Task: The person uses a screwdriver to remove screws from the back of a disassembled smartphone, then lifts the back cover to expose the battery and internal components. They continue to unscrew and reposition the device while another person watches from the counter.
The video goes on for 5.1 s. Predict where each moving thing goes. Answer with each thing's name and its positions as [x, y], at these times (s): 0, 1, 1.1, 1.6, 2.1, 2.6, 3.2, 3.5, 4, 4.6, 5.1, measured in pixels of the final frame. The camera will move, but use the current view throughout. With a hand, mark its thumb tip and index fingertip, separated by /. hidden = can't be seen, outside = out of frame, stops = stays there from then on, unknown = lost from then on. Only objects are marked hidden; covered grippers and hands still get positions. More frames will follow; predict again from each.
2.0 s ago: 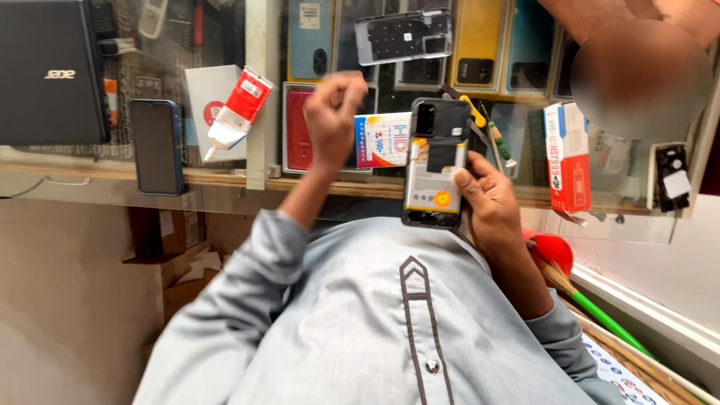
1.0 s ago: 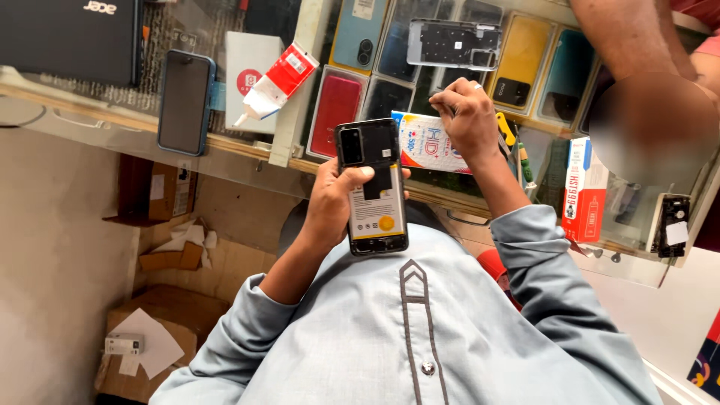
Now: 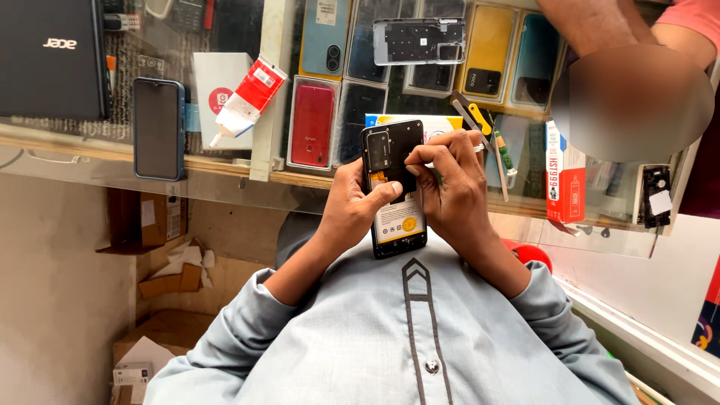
opened smartphone with exposed battery: [395, 189] [389, 185] [384, 181] [390, 184] [388, 173] [386, 162] [384, 160] [387, 160] [388, 157] [385, 155] [360, 165]
green-handled screwdriver: [503, 149] [498, 145] [498, 146] [510, 145] [445, 191] [440, 192] [444, 186] [446, 189] [440, 184] [441, 187] [525, 141]
left hand: [398, 186]/[402, 173] [393, 171]/[409, 158] [392, 163]/[405, 154] [406, 171]/[417, 165] [404, 168]/[412, 160] [401, 170]/[407, 161] [399, 174]/[397, 169] [396, 174]/[399, 165] [399, 172]/[398, 165] [391, 169]/[393, 162] [355, 150]/[366, 138]
right hand: [414, 163]/[414, 160] [499, 139]/[503, 136] [502, 150]/[508, 145] [509, 143]/[520, 143] [446, 202]/[456, 186] [437, 202]/[445, 185] [434, 186]/[445, 182] [439, 188]/[445, 181] [437, 173]/[442, 174] [428, 185]/[439, 167] [522, 144]/[531, 124]

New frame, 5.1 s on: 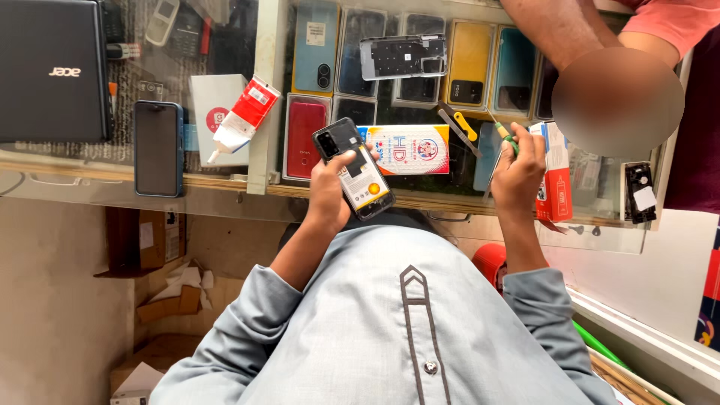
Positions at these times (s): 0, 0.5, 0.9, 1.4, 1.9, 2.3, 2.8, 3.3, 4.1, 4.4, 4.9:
opened smartphone with exposed battery: [354, 169] [360, 164] [370, 166] [390, 142] [387, 141] [375, 137] stops
colorful flat screen protector box: [405, 150] [408, 147] [402, 131] [404, 126] [381, 129] stops
left hand: [349, 154]/[359, 143] [329, 151]/[346, 137] [345, 155]/[357, 140] [366, 133]/[384, 120] [368, 151]/[370, 146] [356, 147]/[353, 147] [359, 151]/[351, 147] [363, 151]/[352, 146] stops
right hand: [507, 142]/[513, 123] [407, 179]/[417, 133] [406, 147]/[426, 120] [402, 151]/[419, 123] [426, 86]/[434, 80] [420, 68]/[426, 68] [426, 65]/[425, 61] [422, 53]/[430, 47] [376, 61]/[379, 57] stops

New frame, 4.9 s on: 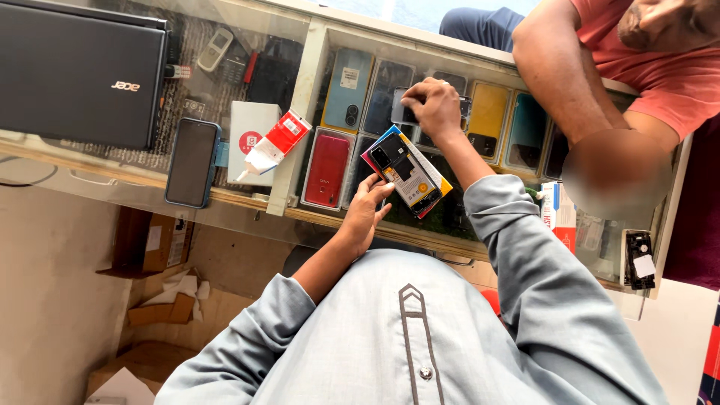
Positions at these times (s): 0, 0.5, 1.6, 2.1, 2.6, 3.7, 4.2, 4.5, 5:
phone back cover: [430, 108] [426, 109] [454, 100] [441, 187] [452, 206] [420, 197] [422, 206] [438, 217] [494, 245]
left hand: [388, 185]/[381, 174] [386, 183]/[380, 173] [378, 174]/[386, 160] [437, 185]/[444, 191] [464, 206]/[463, 214] [430, 198]/[428, 205] [427, 207]/[428, 209] [447, 218]/[444, 221] [493, 243]/[491, 240]
right hand: [405, 100]/[407, 97] [407, 110]/[412, 110] [468, 120]/[466, 131] [466, 203]/[456, 207] [471, 210]/[469, 224] [443, 199]/[436, 209] [440, 198]/[431, 214] [461, 213]/[458, 228] [509, 228]/[512, 229]

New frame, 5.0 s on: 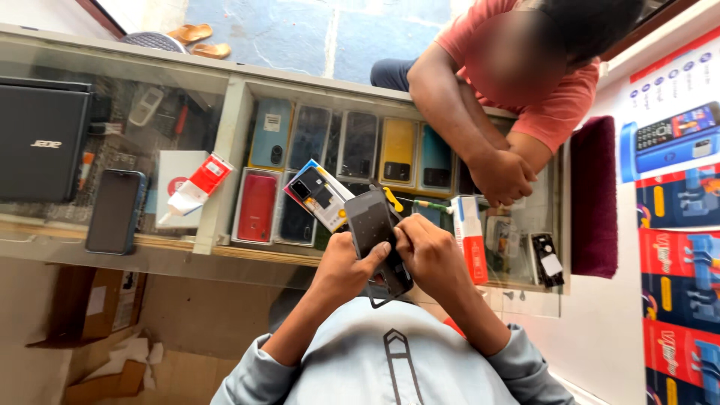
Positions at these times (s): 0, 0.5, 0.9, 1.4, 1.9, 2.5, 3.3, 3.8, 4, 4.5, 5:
phone back cover: [378, 246] [349, 210] [343, 211] [340, 213] [347, 223] [343, 232] [336, 209] [346, 223] [345, 224] [350, 223] [353, 226]
left hand: [386, 246]/[388, 244] [356, 208]/[363, 207] [349, 209]/[351, 213] [345, 209]/[346, 216] [352, 222]/[349, 231] [346, 230]/[352, 233] [342, 210]/[350, 206] [351, 222]/[351, 227] [351, 222]/[350, 231] [355, 223]/[349, 234] [358, 226]/[351, 236]
right hand: [398, 230]/[402, 232] [402, 219]/[400, 221] [366, 184]/[365, 199] [362, 181]/[361, 197] [370, 187]/[368, 205] [370, 205]/[365, 215] [394, 253]/[396, 254] [376, 185]/[373, 206] [374, 197]/[369, 207] [375, 190]/[373, 212] [375, 186]/[372, 210]

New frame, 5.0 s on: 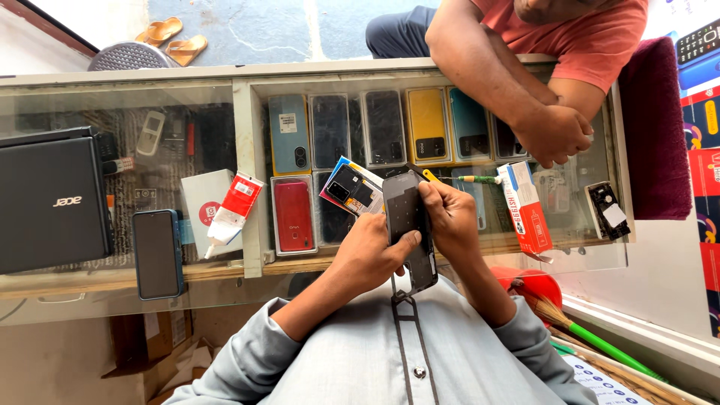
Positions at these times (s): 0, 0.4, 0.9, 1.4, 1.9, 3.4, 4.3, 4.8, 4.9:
phone back cover: [409, 233] [408, 234] [411, 240] [411, 240] [411, 238] [408, 248] [401, 273] [389, 275] [389, 269]
left hand: [420, 235]/[412, 245] [417, 237]/[410, 247] [422, 243]/[419, 243] [421, 243]/[416, 251] [420, 240]/[413, 248] [418, 249]/[413, 257] [412, 245]/[414, 244] [405, 248]/[409, 245] [402, 241]/[403, 242]
right hand: [423, 185]/[422, 209] [424, 183]/[424, 201] [471, 214]/[463, 225] [433, 186]/[431, 200] [428, 180]/[428, 199] [429, 216]/[425, 215] [430, 214]/[427, 236] [425, 216]/[420, 231] [425, 218]/[417, 229]

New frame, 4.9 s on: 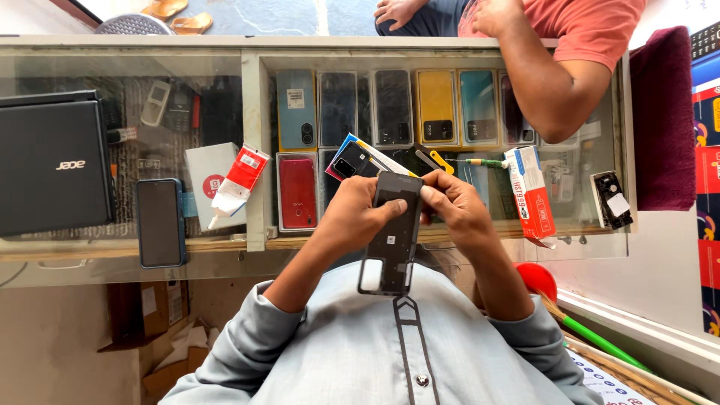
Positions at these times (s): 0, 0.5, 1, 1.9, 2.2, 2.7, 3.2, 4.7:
phone back cover: [390, 233] [409, 232] [424, 223] [442, 218] [447, 214] [448, 218] [438, 223] [402, 246]
left hand: [404, 203]/[406, 205] [419, 201]/[412, 201] [435, 190]/[424, 193] [453, 188]/[440, 193] [465, 185]/[462, 183] [469, 189]/[464, 189] [461, 199]/[454, 198] [427, 224]/[416, 226]
right hand: [428, 184]/[420, 195] [437, 175]/[426, 187] [447, 159]/[440, 177] [469, 149]/[463, 162] [508, 204]/[505, 204] [510, 196]/[493, 180] [489, 181]/[471, 184] [442, 202]/[445, 217]

